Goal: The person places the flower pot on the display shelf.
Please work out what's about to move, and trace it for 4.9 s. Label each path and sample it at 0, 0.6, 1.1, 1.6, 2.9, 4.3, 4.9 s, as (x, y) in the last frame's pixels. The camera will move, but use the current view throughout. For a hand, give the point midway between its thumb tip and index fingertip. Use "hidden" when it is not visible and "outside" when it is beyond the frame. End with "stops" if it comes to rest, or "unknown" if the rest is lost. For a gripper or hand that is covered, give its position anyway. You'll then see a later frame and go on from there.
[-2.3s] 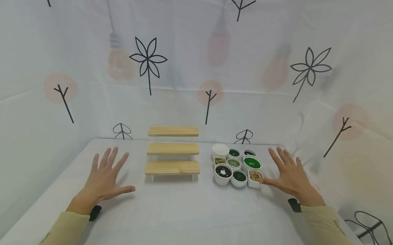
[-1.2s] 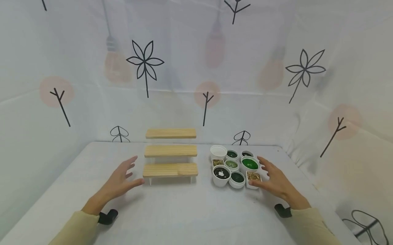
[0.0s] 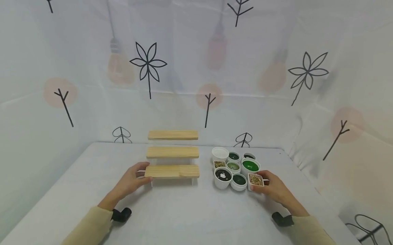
square white pot with pebbles: (255, 182) (255, 183) (256, 184) (256, 178) (221, 149) (166, 125) (156, 127)
right hand: (260, 181) (260, 183) (260, 183) (260, 177) (226, 148) (170, 124) (161, 125)

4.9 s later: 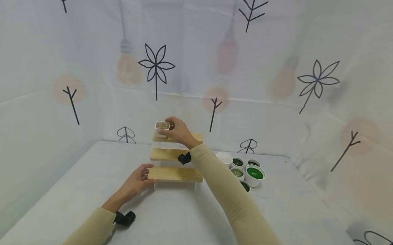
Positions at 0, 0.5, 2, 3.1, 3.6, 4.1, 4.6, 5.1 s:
right hand: (167, 127) (166, 127) (226, 153) (249, 183) (249, 185) (248, 187) (246, 189) (247, 190)

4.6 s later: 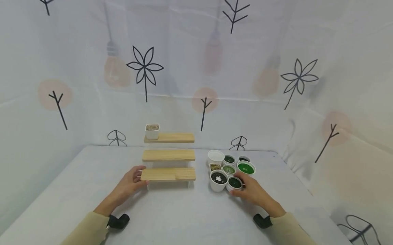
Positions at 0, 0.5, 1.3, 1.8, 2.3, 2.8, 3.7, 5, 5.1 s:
small round white pot with dark green filling: (235, 185) (235, 185) (238, 180) (236, 174) (221, 159) (201, 142) (177, 130) (170, 131) (169, 131)
right hand: (237, 185) (238, 185) (242, 180) (240, 173) (224, 159) (204, 142) (180, 129) stops

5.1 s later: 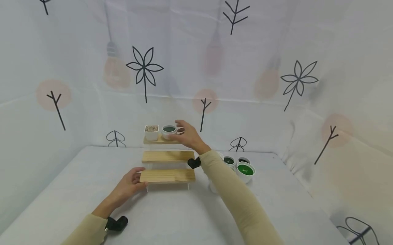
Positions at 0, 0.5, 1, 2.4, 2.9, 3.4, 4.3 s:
right hand: (177, 129) (194, 138) (211, 151) (221, 171) (220, 174) (220, 178) (220, 180)

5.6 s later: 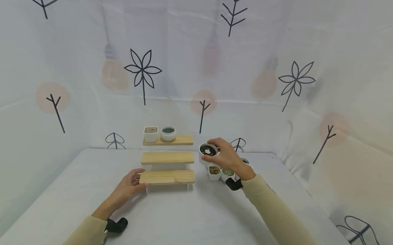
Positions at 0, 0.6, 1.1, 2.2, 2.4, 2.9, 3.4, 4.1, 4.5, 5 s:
tall round white pot with black filling: (208, 153) (193, 136) (188, 132) stops
right hand: (211, 150) (196, 132) (190, 128) (204, 130) (214, 136) (238, 151) (250, 162) (250, 166) (250, 168) (251, 170)

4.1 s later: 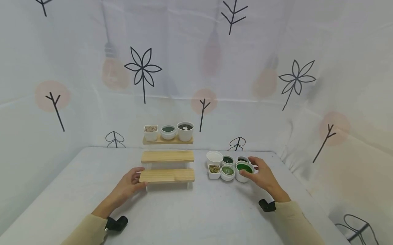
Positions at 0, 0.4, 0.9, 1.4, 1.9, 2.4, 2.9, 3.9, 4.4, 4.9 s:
large round white pot with bright green filling: (244, 171) (244, 171) (244, 172) (244, 172) (246, 168) (237, 165) (217, 168) (165, 153) (156, 150) (151, 150)
right hand: (250, 165) (250, 167) (251, 169) (251, 169) (253, 165) (243, 163) (223, 167) (170, 150) (159, 147) (154, 148)

